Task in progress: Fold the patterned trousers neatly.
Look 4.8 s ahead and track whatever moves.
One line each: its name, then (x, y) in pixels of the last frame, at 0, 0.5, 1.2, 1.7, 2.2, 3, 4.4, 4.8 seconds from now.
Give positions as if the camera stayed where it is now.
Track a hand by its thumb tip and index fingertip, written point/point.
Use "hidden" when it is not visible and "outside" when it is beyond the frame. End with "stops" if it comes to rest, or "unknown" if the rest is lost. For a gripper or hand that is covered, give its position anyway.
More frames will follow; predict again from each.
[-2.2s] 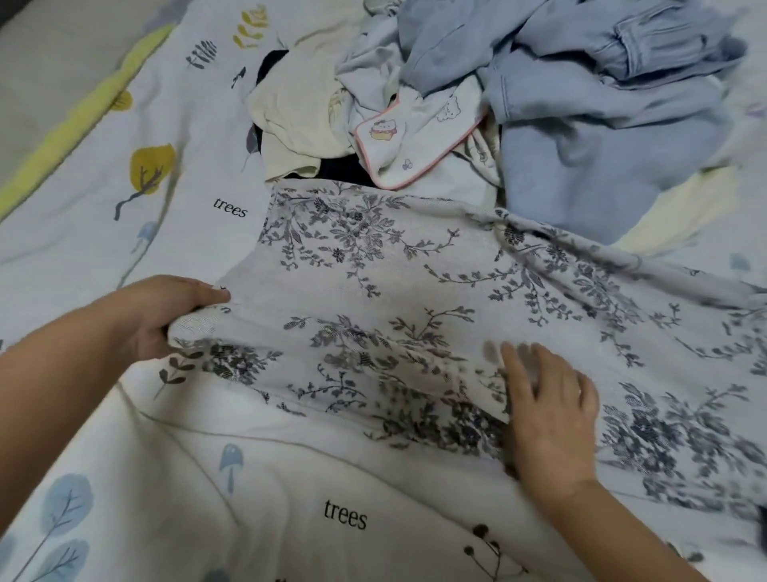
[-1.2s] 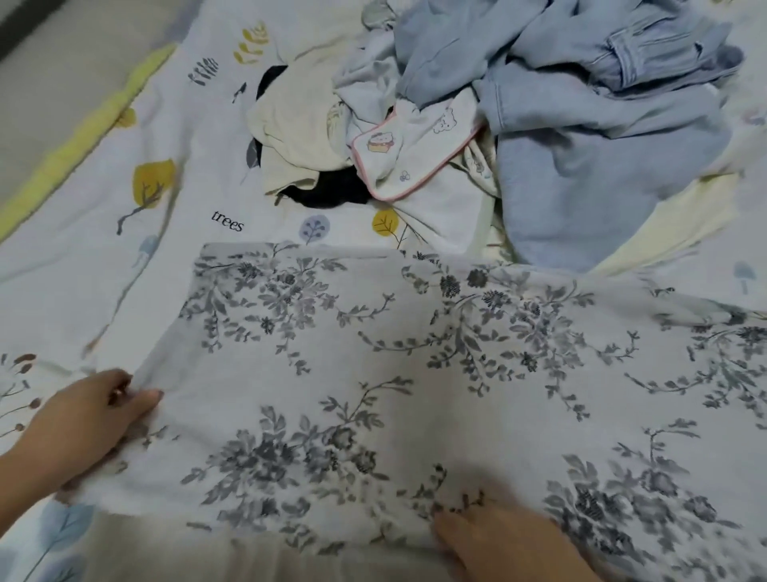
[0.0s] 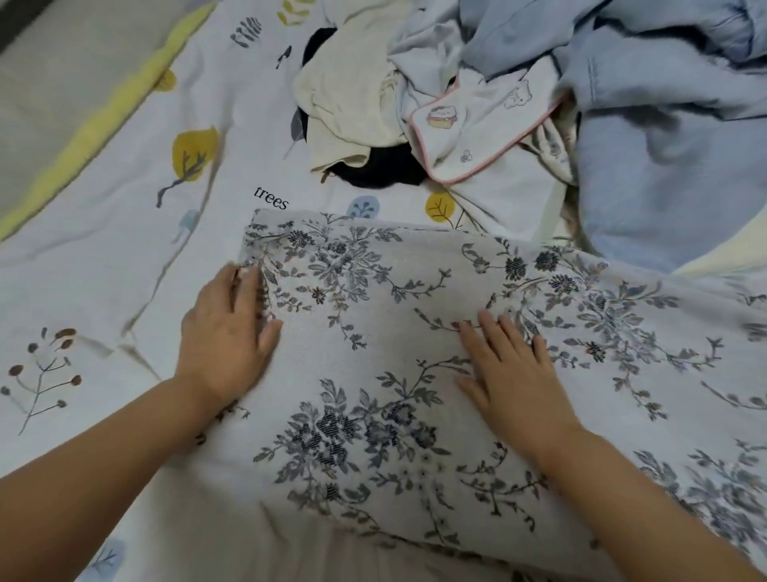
grey floral-patterned trousers: (515, 396) (564, 416) (747, 432) (713, 433) (689, 439) outside outside (728, 463)
left hand: (278, 320)/(252, 274) (278, 320)/(253, 291) outside/(758, 366) (616, 413)/(618, 373) (640, 457)/(611, 381) outside (734, 340)/(747, 354) (678, 412)/(593, 348)
right hand: (454, 367)/(462, 311) (582, 392)/(566, 396) outside (696, 398)/(698, 395) (753, 396)/outside (721, 576)/(716, 516) outside (663, 525)/(633, 486)

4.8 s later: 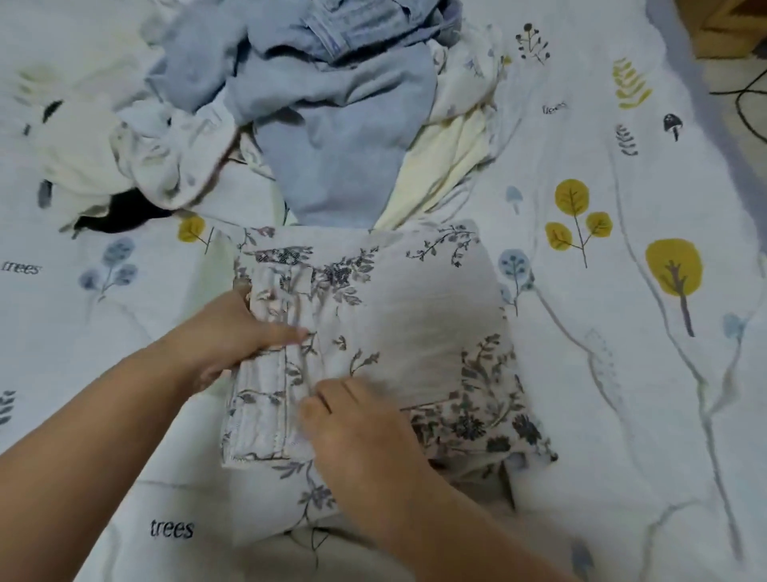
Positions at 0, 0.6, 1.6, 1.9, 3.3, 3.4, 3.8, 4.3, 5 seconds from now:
grey floral-patterned trousers: (383, 360) (366, 369) (331, 387) (234, 389) outside outside outside stops
left hand: (321, 335)/(296, 307) (276, 355)/(229, 339) (208, 373)/(177, 375) (59, 402)/(30, 406) outside outside outside outside outside
right hand: (316, 425)/(305, 404) (443, 386)/(469, 334) (414, 339)/(428, 299) (293, 339)/(298, 286) outside outside outside outside (110, 267)/(130, 255)

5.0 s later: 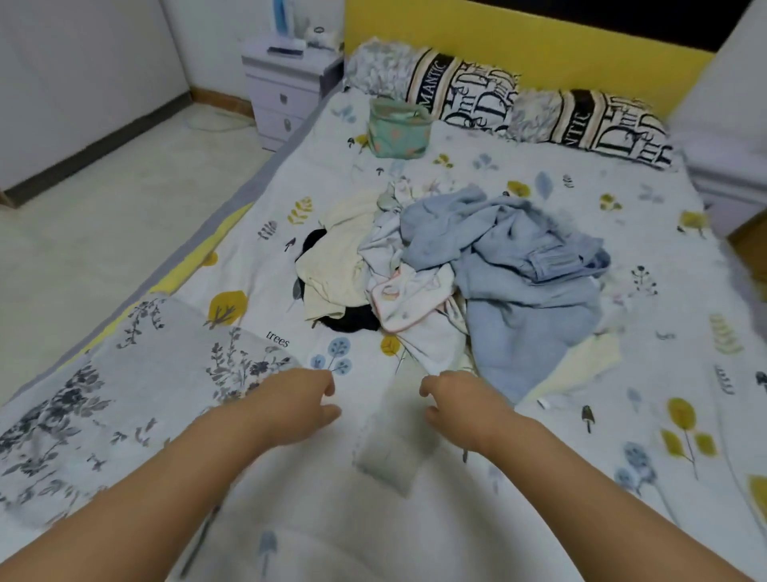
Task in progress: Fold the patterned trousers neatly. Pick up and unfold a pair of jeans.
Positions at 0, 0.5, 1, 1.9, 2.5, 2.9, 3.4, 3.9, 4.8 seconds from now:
light blue jeans: (515, 276) (515, 276) (515, 276) (640, 247) outside outside outside outside hidden
left hand: (342, 402)/(333, 384) (471, 336)/(467, 314) (515, 285)/(532, 245) (647, 123)/(652, 139) unknown
right hand: (430, 398)/(422, 385) (563, 334)/(559, 303) (513, 295)/(531, 257) (721, 198)/(739, 186) unknown

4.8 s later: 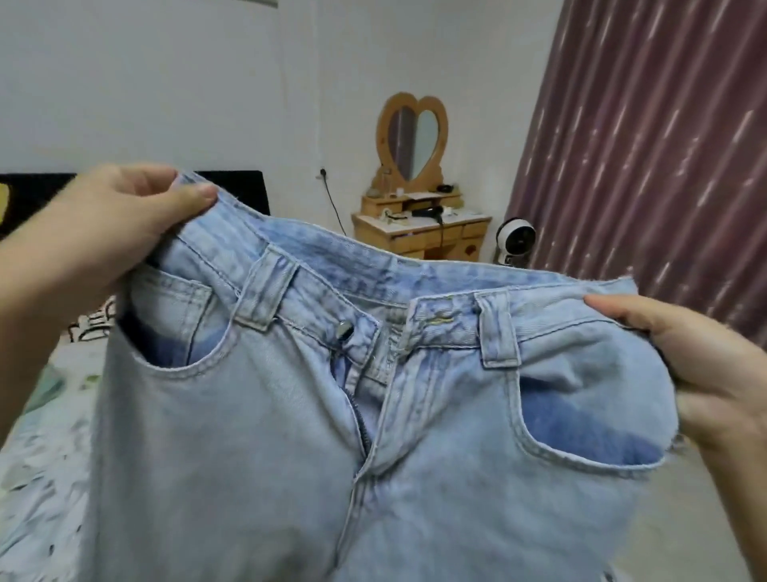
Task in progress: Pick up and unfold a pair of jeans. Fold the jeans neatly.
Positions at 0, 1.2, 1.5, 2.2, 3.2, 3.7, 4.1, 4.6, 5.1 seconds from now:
light blue jeans: (360, 444) (434, 563) (425, 579) outside outside outside outside outside outside
left hand: (218, 187)/(239, 208) (410, 443)/(408, 438) (424, 451)/(423, 430) (443, 458)/(444, 452) (413, 486)/(406, 463) (340, 534)/(339, 531) outside outside outside
right hand: (598, 323)/(535, 314) (513, 473)/(522, 476) (515, 493)/(523, 473) (459, 454)/(462, 454) (435, 473)/(433, 452) (388, 526)/(378, 524) outside/(314, 574) outside/(240, 579) (260, 569)/(264, 576)

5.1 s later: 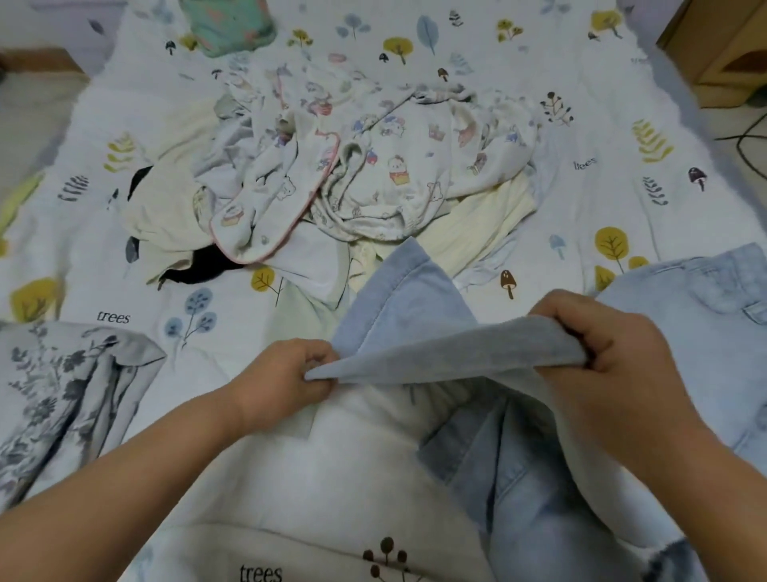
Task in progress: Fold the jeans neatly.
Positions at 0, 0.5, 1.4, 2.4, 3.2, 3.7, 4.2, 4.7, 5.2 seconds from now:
light blue jeans: (563, 420) (475, 364) (490, 374) (564, 416) (686, 490) (624, 466) (593, 466) (554, 421) (522, 437)
left hand: (330, 377)/(332, 385) (241, 233)/(202, 215) (189, 321)/(182, 315) (422, 445)/(431, 429) outside (346, 556)/(337, 552) outside (296, 493)/(270, 519) (241, 504)/(231, 536)
right hand: (523, 349)/(519, 361) (482, 263)/(510, 277) (363, 455)/(362, 433) (513, 444)/(533, 398) outside outside/(546, 554) (623, 509)/(662, 551) (501, 563)/(506, 502) outside

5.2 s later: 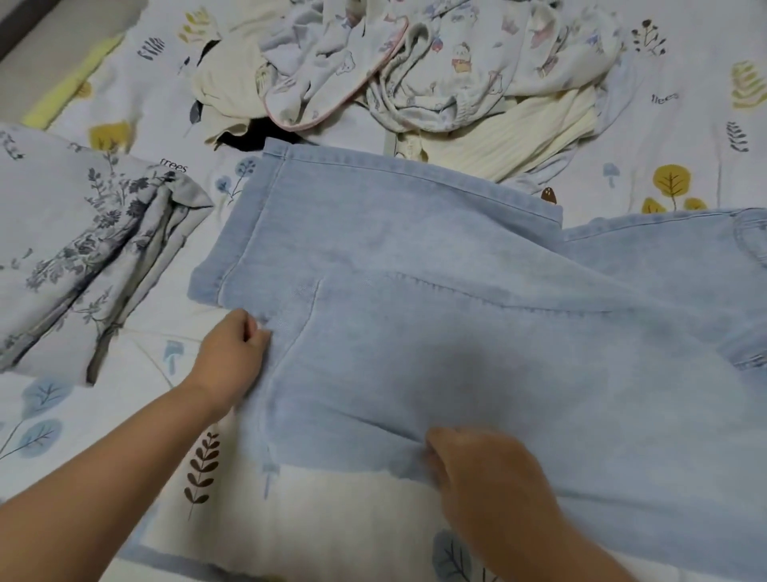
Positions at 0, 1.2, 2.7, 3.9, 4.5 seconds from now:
light blue jeans: (527, 336) (501, 332) (501, 332) (517, 304) (520, 316)
left hand: (264, 322)/(252, 338) (276, 326)/(261, 278) (759, 444)/(730, 440) (591, 265)/(582, 270) (568, 209)/(550, 215)
right hand: (423, 460)/(424, 443) (376, 340)/(389, 295) outside outside outside

